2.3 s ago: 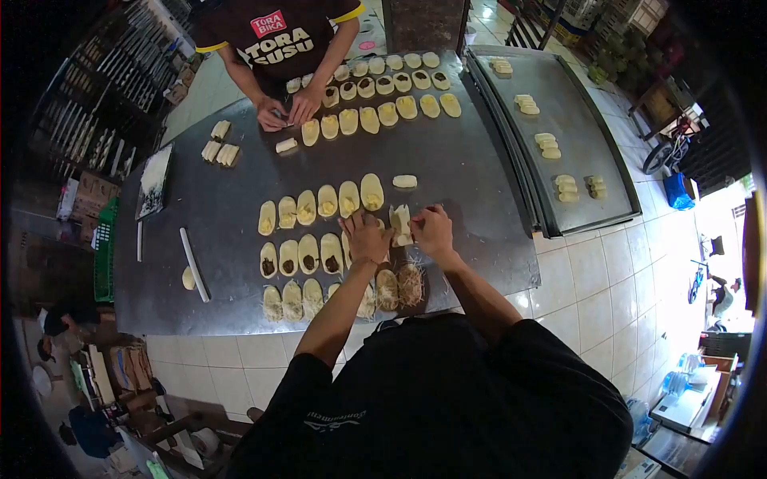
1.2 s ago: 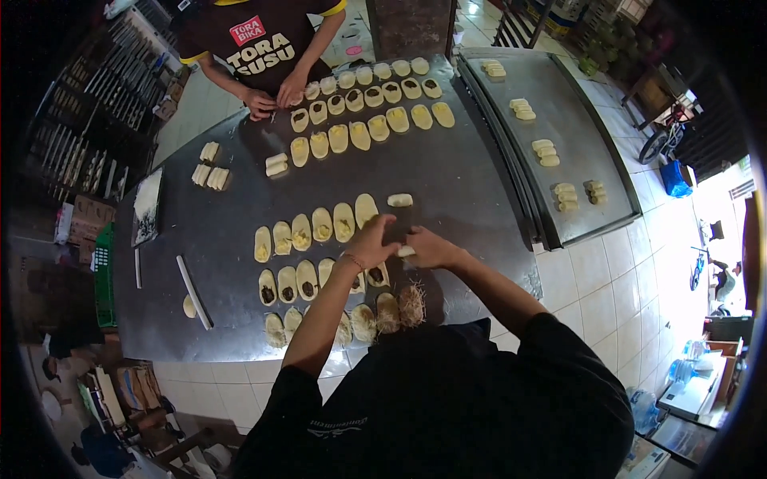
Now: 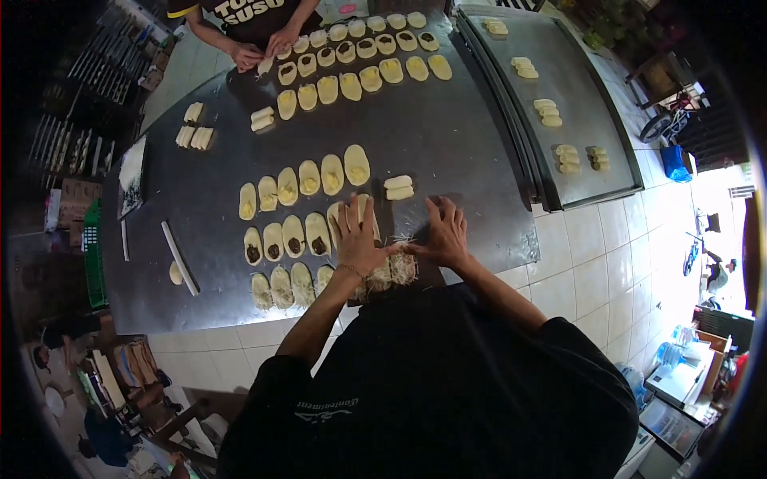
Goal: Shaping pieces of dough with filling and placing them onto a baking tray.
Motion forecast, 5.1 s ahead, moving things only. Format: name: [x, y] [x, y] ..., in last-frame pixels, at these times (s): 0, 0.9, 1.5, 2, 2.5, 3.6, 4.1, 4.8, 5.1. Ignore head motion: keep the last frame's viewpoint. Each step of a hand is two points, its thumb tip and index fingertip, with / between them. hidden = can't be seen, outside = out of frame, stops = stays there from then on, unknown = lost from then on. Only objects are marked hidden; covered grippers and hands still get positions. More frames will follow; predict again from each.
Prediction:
rolled dough piece: [398, 182] [398, 182] [398, 182] [398, 182] [398, 182] [408, 193] [405, 191] [538, 129] [565, 105]
chocolate-filled dough piece: [400, 193] [400, 193] [400, 193] [400, 193] [400, 193] [406, 204] [404, 203] [542, 138] [567, 113]
grated cheese dough piece: [401, 265] [401, 256] [404, 249] [396, 231] [415, 243] [410, 214] [403, 214] [549, 147] [572, 120]
left hand: [390, 246]/[368, 198] [398, 274]/[398, 266] [394, 244]/[394, 233] [359, 199]/[354, 191] [405, 245]/[406, 213] [399, 209]/[396, 215] [382, 187]/[386, 181] [531, 121]/[527, 125] [557, 101]/[552, 98]
right hand: [415, 244]/[432, 199] [410, 275]/[410, 268] [413, 250]/[414, 248] [404, 221]/[405, 217] [413, 250]/[407, 220] [411, 191]/[410, 194] [431, 194]/[433, 182] [542, 152]/[538, 154] [565, 126]/[563, 134]

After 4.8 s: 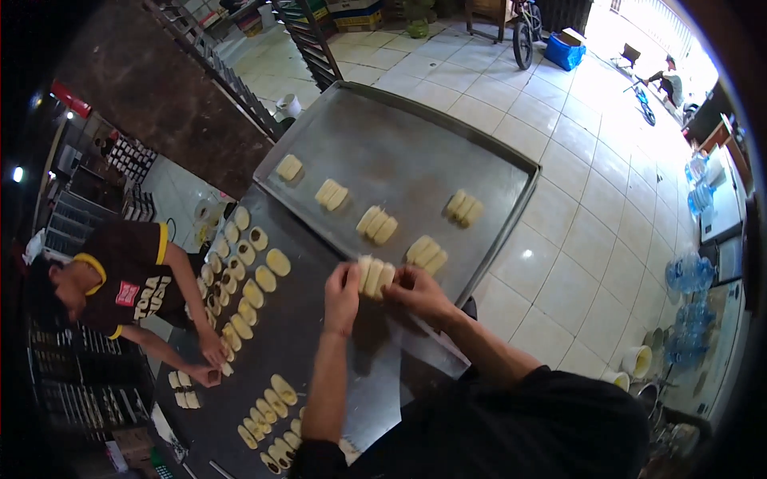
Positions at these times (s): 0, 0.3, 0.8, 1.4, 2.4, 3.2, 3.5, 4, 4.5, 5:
rolled dough piece: [364, 274] [395, 185] [401, 177] stops
chocolate-filled dough piece: [375, 278] [403, 189] [407, 183] stops
grated cheese dough piece: [386, 281] [411, 193] stops
left hand: [359, 264]/[366, 262] [388, 182]/[385, 181] [367, 217]/[351, 202] [310, 473]/[308, 462] [291, 461]/[290, 449] [292, 453]/[291, 441] [296, 451]/[295, 440] [285, 368]/[270, 361] [286, 387]/[281, 384] [306, 402]/[302, 400]
right hand: [389, 284]/[392, 282] [413, 202]/[420, 207] [413, 181]/[413, 164] [474, 293]/[493, 270] [389, 320]/[410, 289] [375, 361]/[369, 326] [421, 348]/[437, 325] [286, 359]/[281, 333] [301, 372]/[297, 365] [316, 394]/[309, 389]

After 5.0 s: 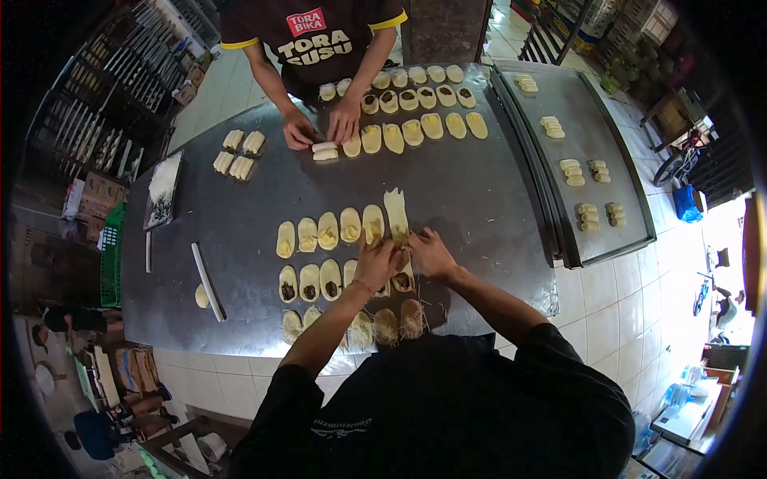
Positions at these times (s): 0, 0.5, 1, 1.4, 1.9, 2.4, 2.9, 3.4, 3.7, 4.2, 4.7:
yellow-filled dough piece: [397, 219] [395, 208] [393, 191] [405, 219] [402, 213] [408, 215] stops
chocolate-filled dough piece: [404, 278] [404, 278] [404, 278] [404, 278] [404, 278] [401, 269] [401, 266] [403, 264] [401, 264] [404, 252] [399, 245]
left hand: [396, 248]/[393, 243] [392, 221]/[389, 215] [360, 193]/[356, 189] [370, 218]/[365, 207] [397, 220]/[387, 204] [386, 229]/[366, 194] [396, 288]/[391, 282] [396, 286]/[397, 280] [395, 281]/[392, 278] [390, 246]/[388, 234] [370, 195]/[370, 184]
right hand: [411, 248]/[408, 239] [405, 222]/[407, 217] [397, 192]/[394, 181] [409, 224]/[398, 205] [412, 223]/[415, 197] [405, 238]/[430, 203] [416, 287]/[420, 282] [413, 288]/[415, 282] [417, 276]/[419, 272] [410, 252]/[413, 244] [402, 245]/[401, 235]

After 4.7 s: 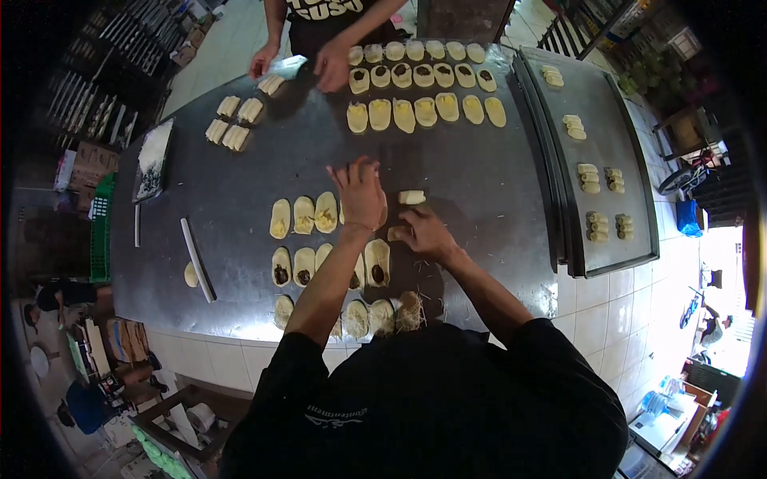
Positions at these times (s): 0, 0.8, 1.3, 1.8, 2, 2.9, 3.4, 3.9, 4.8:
chocolate-filled dough piece: [399, 234] [415, 255] [408, 211] [414, 231] stops
grated cheese dough piece: [409, 311] [409, 311] [409, 311] [410, 307] [410, 306] [409, 292] [410, 292] [414, 286] [408, 246]
left hand: [372, 178]/[373, 167] [406, 256]/[408, 221] [399, 217]/[402, 191] [403, 284]/[378, 234] [400, 266]/[380, 224] [400, 284]/[386, 272] [385, 234]/[383, 224] [406, 283]/[402, 251] [404, 257]/[396, 246]
right hand: [402, 232]/[401, 221] [423, 256]/[420, 232] [420, 218]/[419, 192] [422, 283]/[451, 244] [420, 270]/[450, 234] [420, 291]/[427, 280] [411, 283]/[413, 276] [416, 298]/[413, 279] [430, 231]/[435, 218]

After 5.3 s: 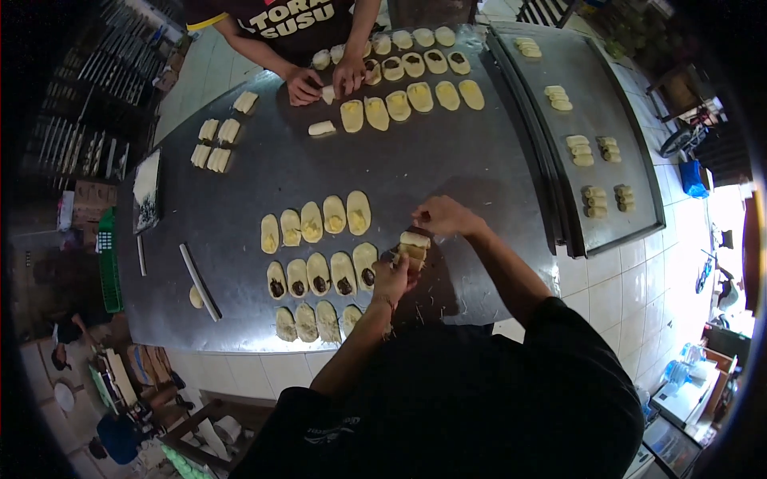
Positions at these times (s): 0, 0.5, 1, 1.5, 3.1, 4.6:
yellow-filled dough piece: [415, 239] [394, 234] [424, 226] [641, 191] stops
chocolate-filled dough piece: [412, 251] [391, 248] [419, 233] [645, 199] stops
grated cheese dough piece: [411, 263] [390, 257] [407, 239] [642, 207] stops
left hand: [409, 253]/[405, 257] [391, 220]/[391, 212] [403, 224]/[407, 225] [644, 185]/[637, 183] [370, 344]/[373, 334] [349, 232]/[354, 224]
right hand: [419, 232]/[419, 228] [418, 242]/[423, 230] [431, 233]/[428, 226] [643, 207]/[642, 208] [433, 353]/[434, 344] [372, 237]/[370, 228]

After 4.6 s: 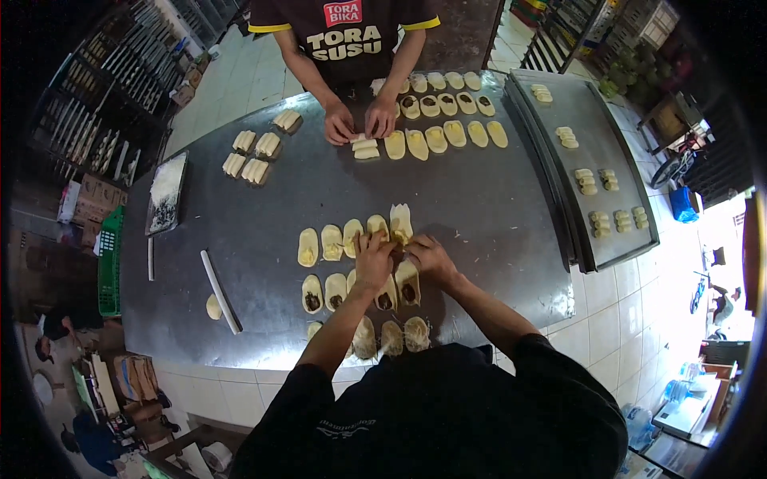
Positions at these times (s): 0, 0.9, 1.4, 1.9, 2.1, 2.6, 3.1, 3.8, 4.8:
yellow-filled dough piece: [401, 226] [406, 220] [400, 204] [411, 230] stops
chocolate-filled dough piece: [407, 284] [407, 284] [407, 284] [407, 284] [407, 284] [410, 282] [408, 276] [410, 279] [413, 267]
left hand: [388, 251]/[394, 244] [395, 225]/[395, 216] [384, 180]/[383, 176] [402, 230]/[398, 221] [402, 228]/[399, 220] [400, 252]/[367, 214] [402, 307]/[398, 300] [404, 307]/[403, 304] [401, 263]/[402, 253]
right hand: [410, 257]/[408, 249] [407, 229]/[407, 225] [403, 202]/[405, 199] [420, 236]/[421, 218] [419, 229]/[422, 216] [414, 251]/[443, 221] [427, 300]/[431, 294] [423, 310]/[424, 305] [418, 275]/[420, 265]

